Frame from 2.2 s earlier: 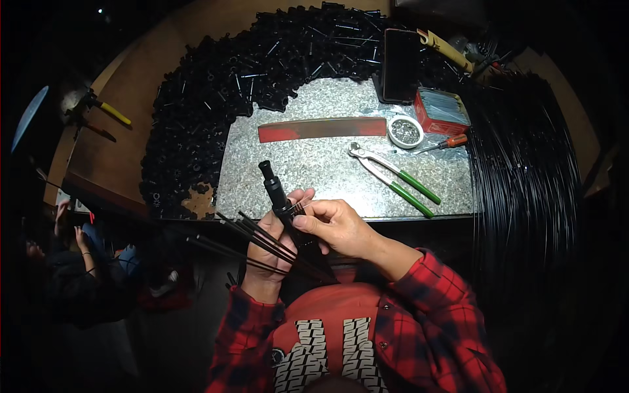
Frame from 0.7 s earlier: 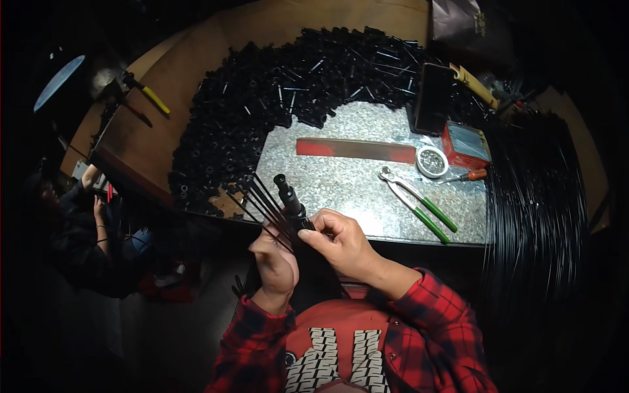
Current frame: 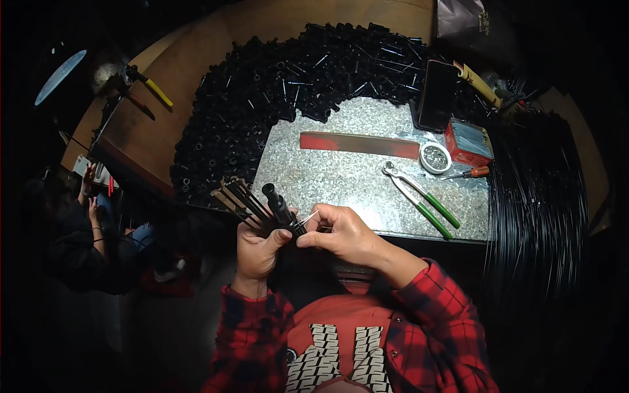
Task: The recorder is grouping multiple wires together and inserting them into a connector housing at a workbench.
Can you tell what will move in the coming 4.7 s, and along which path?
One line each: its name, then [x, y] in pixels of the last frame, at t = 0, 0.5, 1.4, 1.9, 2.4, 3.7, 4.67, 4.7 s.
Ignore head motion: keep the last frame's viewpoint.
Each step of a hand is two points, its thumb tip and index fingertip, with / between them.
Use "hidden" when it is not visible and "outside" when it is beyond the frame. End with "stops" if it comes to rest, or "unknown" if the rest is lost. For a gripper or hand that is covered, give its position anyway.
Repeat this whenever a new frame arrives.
bundle of black wire ribs with plastic sleeve: [285, 220] [281, 213] [269, 224] [257, 216] [273, 226] [312, 239] [316, 232] [314, 231]
green-handled pincers: [417, 196] [417, 196] [417, 196] [414, 190] [414, 175] [364, 266] [370, 261] [369, 257]
left hand: [290, 230]/[288, 211] [308, 221]/[275, 195] [293, 226]/[283, 216] [286, 218]/[280, 207] [309, 232]/[300, 229] [343, 266]/[338, 243] [346, 264]/[342, 238] [346, 263]/[341, 237]
right hand: [300, 241]/[314, 234] [297, 224]/[309, 226] [297, 236]/[306, 232] [407, 207]/[420, 195] [417, 206]/[428, 206] [382, 293]/[385, 270] [390, 290]/[387, 274] [389, 282]/[387, 262]

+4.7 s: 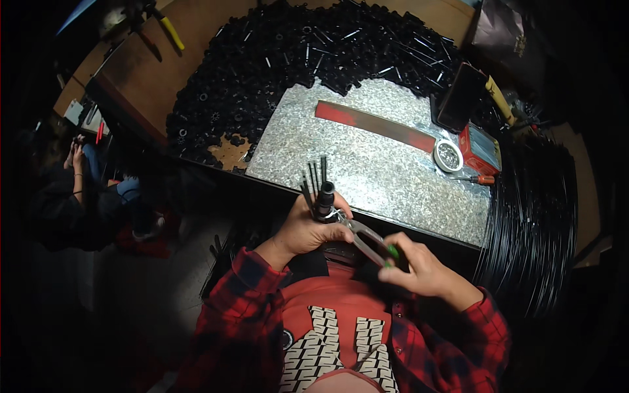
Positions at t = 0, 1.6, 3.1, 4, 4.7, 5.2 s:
bundle of black wire ribs with plastic sleeve: [323, 206] [332, 216] [314, 213] [319, 208] [325, 247] [329, 233]
green-handled pincers: [371, 243] [388, 244] [434, 186] [396, 225] [388, 285] [385, 274]
left hand: [354, 245]/[350, 217] [363, 255]/[341, 214] [344, 240]/[326, 222] [354, 240]/[334, 219] [342, 284]/[360, 244] [345, 275]/[356, 242]
right hand: [387, 271]/[387, 251] [408, 251]/[424, 246] [410, 230]/[432, 219] [431, 222]/[442, 228] [401, 326]/[395, 308] [404, 301]/[404, 300]

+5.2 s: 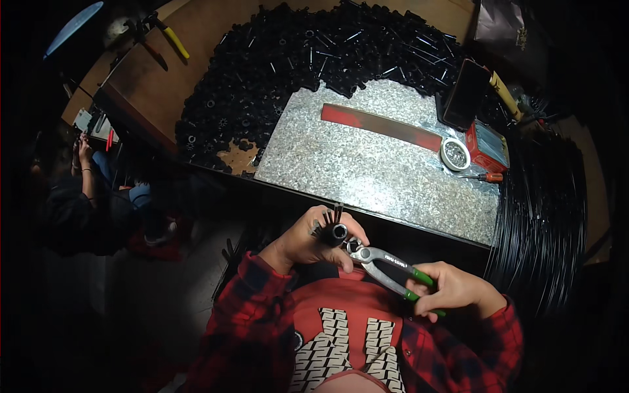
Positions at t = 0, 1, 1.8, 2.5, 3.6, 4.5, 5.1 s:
bundle of black wire ribs with plastic sleeve: [334, 234] [326, 222] [306, 226] [308, 226] [334, 222] [347, 224] [348, 225]
green-handled pincers: [391, 273] [378, 246] [428, 138] [428, 135] [446, 175] [424, 219] [421, 225]
left hand: [351, 275]/[362, 242] [344, 261]/[355, 224] [337, 253]/[334, 211] [338, 250]/[333, 209] [367, 252]/[357, 206] [374, 260]/[360, 206] [369, 258]/[359, 219]
right hand: [411, 301]/[412, 300] [385, 258]/[397, 248] [447, 152]/[451, 153] [448, 151]/[448, 151] [393, 208]/[399, 196] [367, 236]/[371, 228] [364, 237]/[370, 230]

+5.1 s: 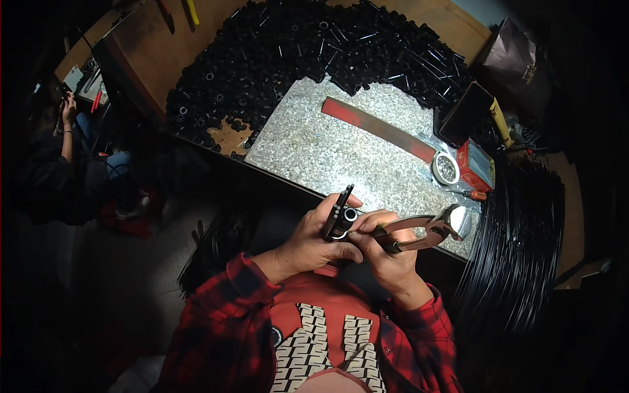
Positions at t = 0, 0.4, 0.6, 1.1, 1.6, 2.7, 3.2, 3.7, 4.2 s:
bundle of black wire ribs with plastic sleeve: [340, 222] [338, 221] [334, 221] [288, 211] [299, 216] [303, 215] [301, 219] [296, 216] [300, 226]
green-handled pincers: [415, 232] [412, 240] [408, 246] [361, 212] [354, 234] [356, 243] [363, 245] [368, 243] [364, 252]
left hand: [356, 258]/[353, 217] [361, 258]/[353, 206] [359, 260]/[349, 202] [308, 249]/[324, 195] [319, 257]/[336, 219] [332, 259]/[336, 215] [333, 255]/[334, 226] [332, 247]/[328, 218] [336, 251]/[329, 239]
right hand: [356, 236]/[365, 230] [355, 235]/[362, 233] [353, 236]/[358, 233] [362, 255]/[367, 222] [388, 251]/[374, 216] [393, 259]/[376, 222] [396, 263]/[379, 232] [397, 261]/[379, 230] [393, 267]/[375, 238]

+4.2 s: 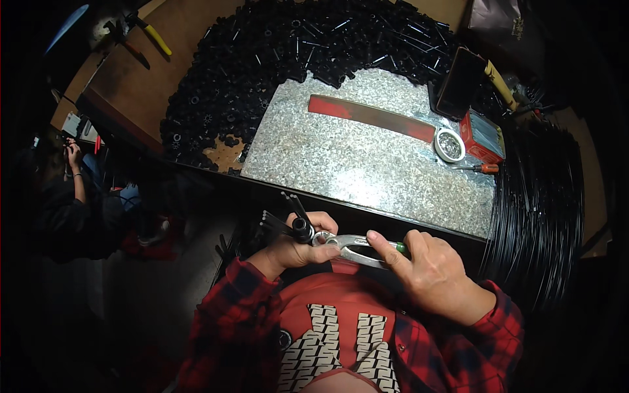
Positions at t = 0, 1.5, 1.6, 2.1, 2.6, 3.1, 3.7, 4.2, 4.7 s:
bundle of black wire ribs with plastic sleeve: [301, 231] [420, 193] [350, 213] [352, 208] [368, 186] [402, 191] [391, 182] [396, 185] [370, 189]
green-handled pincers: [361, 251] [467, 207] stops
round black plastic cap: hidden hidden hidden hidden hidden hidden hidden [267, 91] [343, 115]
left hand: [339, 251]/[332, 239] [342, 245]/[350, 227] [341, 216]/[324, 155] [350, 185]/[346, 175] [361, 190]/[350, 182] [381, 191]/[381, 196] [225, 119]/[226, 102] [260, 95]/[263, 83] [332, 126]/[346, 97]
right hand: [400, 260]/[375, 233] [358, 232]/[366, 227] [336, 250]/[347, 244] [344, 236]/[348, 211] [352, 206]/[377, 205] [373, 208]/[387, 204] [388, 184]/[403, 165] [391, 182]/[402, 171] [369, 165]/[374, 157]

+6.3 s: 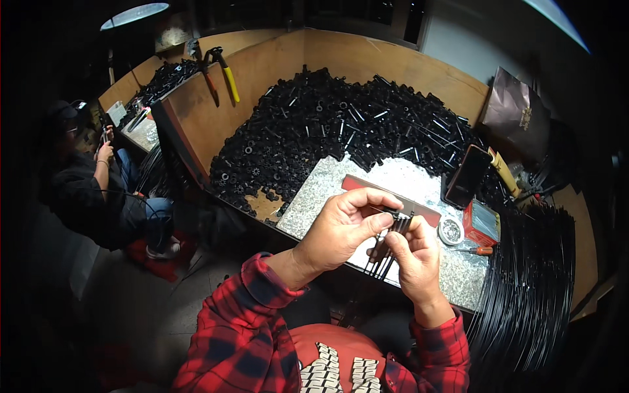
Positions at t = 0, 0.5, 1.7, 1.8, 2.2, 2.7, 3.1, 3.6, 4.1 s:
bundle of black wire ribs with plastic sleeve: [386, 251] [377, 254] [381, 244] [371, 247] [356, 247] [343, 255] [324, 250] [321, 260] [328, 268]
green-handled pincers: [448, 269] [448, 269] [448, 269] [448, 269] [448, 269] [448, 269] [397, 250] [404, 240] [400, 263]
round black plastic cap: [390, 211] [381, 209] [380, 206] [364, 209] [350, 231] [342, 247] [323, 240] [320, 251] [326, 261]
left hand: [389, 221]/[398, 204] [374, 216]/[384, 199] [381, 217]/[379, 180] [378, 229]/[372, 193] [359, 244]/[360, 222] [355, 255]/[356, 222] [340, 243]/[332, 224] [337, 253]/[328, 252] [353, 289]/[340, 240]
right hand: [391, 233]/[393, 228] [383, 231]/[378, 227] [373, 237]/[385, 240] [367, 236]/[381, 237] [354, 250]/[361, 247] [346, 260]/[362, 234] [399, 275]/[413, 264] [403, 273]/[415, 267] [428, 264]/[432, 252]

